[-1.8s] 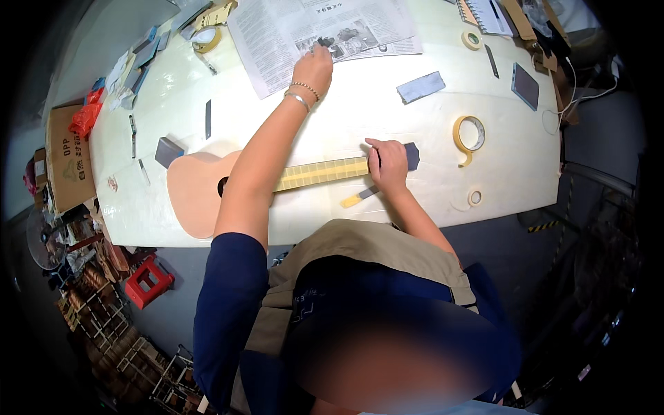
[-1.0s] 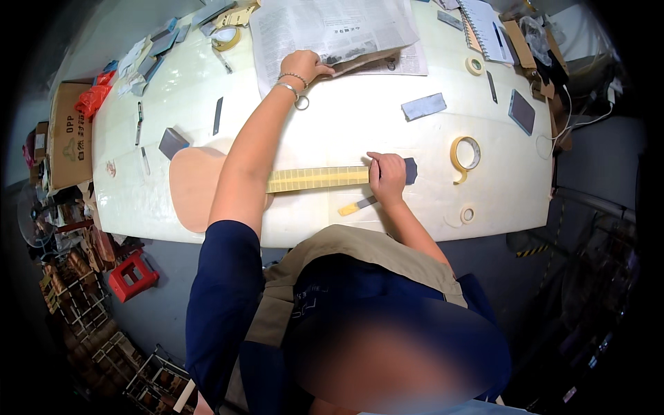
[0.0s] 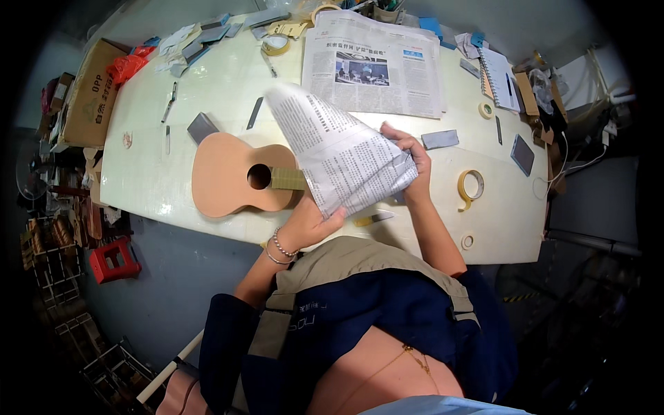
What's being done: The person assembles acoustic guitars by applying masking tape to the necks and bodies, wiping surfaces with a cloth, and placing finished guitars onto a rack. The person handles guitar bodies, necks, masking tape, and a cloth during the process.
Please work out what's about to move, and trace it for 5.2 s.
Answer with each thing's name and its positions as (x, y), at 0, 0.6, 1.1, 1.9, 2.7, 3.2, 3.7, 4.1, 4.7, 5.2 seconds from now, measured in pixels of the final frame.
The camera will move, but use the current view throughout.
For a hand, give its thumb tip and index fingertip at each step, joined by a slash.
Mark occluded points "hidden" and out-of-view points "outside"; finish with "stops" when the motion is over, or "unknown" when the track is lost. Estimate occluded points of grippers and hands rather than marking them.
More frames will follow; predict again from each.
small wooden guitar: (278, 177) (279, 177) (280, 177) (280, 176) (282, 174) (280, 175) (333, 153) (342, 165) (399, 192) (399, 192)
newspaper sheet: (348, 156) (251, 179) (265, 173) (260, 174) (262, 170) (261, 173) hidden hidden hidden hidden
thin white masking tape roll: (468, 242) (468, 242) (468, 242) (468, 242) (468, 242) (468, 242) (467, 240) (481, 259) (454, 270) (423, 252)
large yellow tape roll: (471, 186) (471, 186) (471, 186) (471, 186) (471, 186) (490, 173) stops
left hand: (344, 216)/(348, 179) (257, 177)/(247, 163) (259, 165)/(255, 128) (268, 199)/(263, 179) (266, 190)/(265, 179) (259, 195)/(255, 182) (317, 160)/(324, 137) (241, 121)/(250, 116) (349, 197)/(356, 213) (377, 214)/(381, 215)
right hand: (385, 154)/(382, 148) (351, 177)/(348, 169) (353, 171)/(350, 168) (354, 173)/(351, 168) (406, 180)/(409, 172) (485, 173)/(492, 172) (468, 237)/(467, 242) (475, 252)/(468, 249) (418, 250)/(440, 232) (398, 239)/(417, 221)

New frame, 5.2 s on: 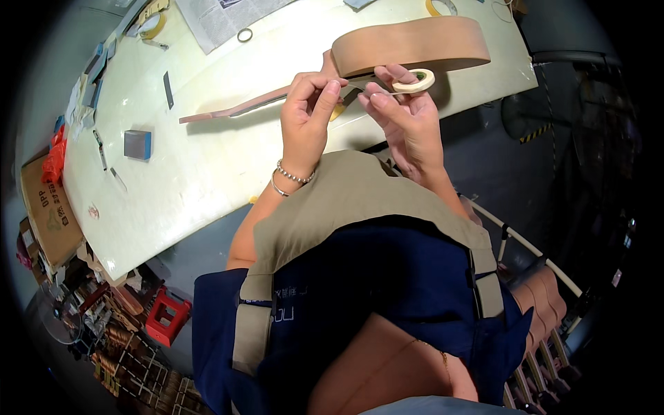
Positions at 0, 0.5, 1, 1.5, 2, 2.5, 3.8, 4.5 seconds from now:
thin white masking tape roll: (412, 81) (383, 80) (413, 77) (486, 71) (488, 71) stops
left hand: (333, 84)/(340, 85) (354, 113)/(337, 96) (291, 126)/(288, 125) (237, 120)/(237, 121) (239, 118)/(237, 121) (244, 132)/(239, 119) (231, 121)/(232, 122) (230, 119)/(233, 121)
right hand: (376, 96)/(386, 69) (372, 94)/(373, 74) (421, 93)/(449, 61) (487, 76)/(502, 66) (486, 79)/(502, 69) (485, 78)/(504, 71) stops

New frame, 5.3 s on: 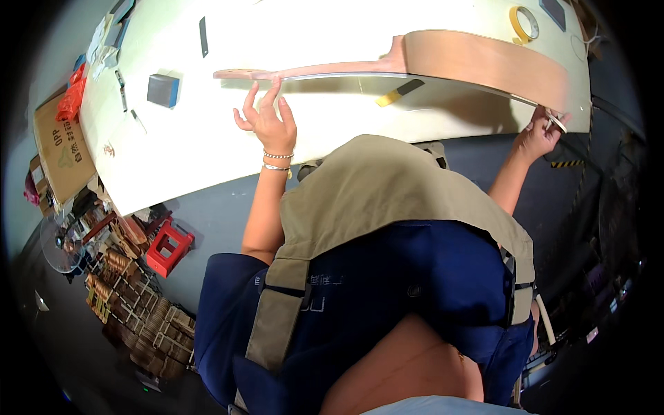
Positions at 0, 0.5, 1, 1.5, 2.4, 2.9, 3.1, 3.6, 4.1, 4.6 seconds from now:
small wooden guitar: (417, 55) (417, 55) (417, 55) (420, 53) (562, 28) outside outside outside outside (217, 4)
thin white masking tape roll: (556, 121) (557, 124) (556, 122) (551, 118) (618, 119) hidden hidden hidden hidden hidden
left hand: (283, 99)/(278, 84) (291, 100)/(283, 78) (339, 94)/(347, 71) (380, 91)/(394, 77) unknown
right hand: (540, 110)/(564, 116) (542, 111)/(566, 120) (541, 108)/(566, 117) (538, 103)/(563, 114) (587, 80)/(621, 94) unknown

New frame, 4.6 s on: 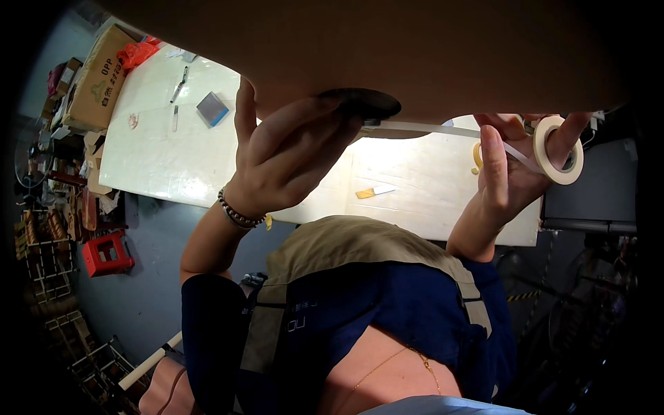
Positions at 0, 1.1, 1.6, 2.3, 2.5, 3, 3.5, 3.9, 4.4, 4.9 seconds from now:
small wooden guitar: (368, 75) (311, 154) (315, 155) (316, 156) (315, 156) (312, 160) (312, 161) (312, 163) (308, 157) (306, 158)
thin white masking tape roll: (558, 149) (371, 167) (393, 180) (453, 197) (464, 196) (461, 193) (462, 192) (462, 191) (463, 191) (482, 232)
left hand: (334, 130)/(356, 124) (309, 190)/(299, 171) (307, 188)/(303, 171) (296, 181)/(300, 176) (296, 183)/(300, 176) (317, 192)/(332, 175) (332, 195)/(351, 174) (375, 203)/(401, 184) (415, 188)/(410, 187) (400, 190)/(403, 177)
right hand: (486, 129)/(588, 109) (364, 185)/(364, 147) (379, 177)/(404, 159) (440, 194)/(463, 185) (454, 192)/(472, 185) (449, 190)/(466, 181) (447, 189)/(464, 181) (445, 189)/(462, 181) (443, 186)/(460, 178) (467, 231)/(476, 230)

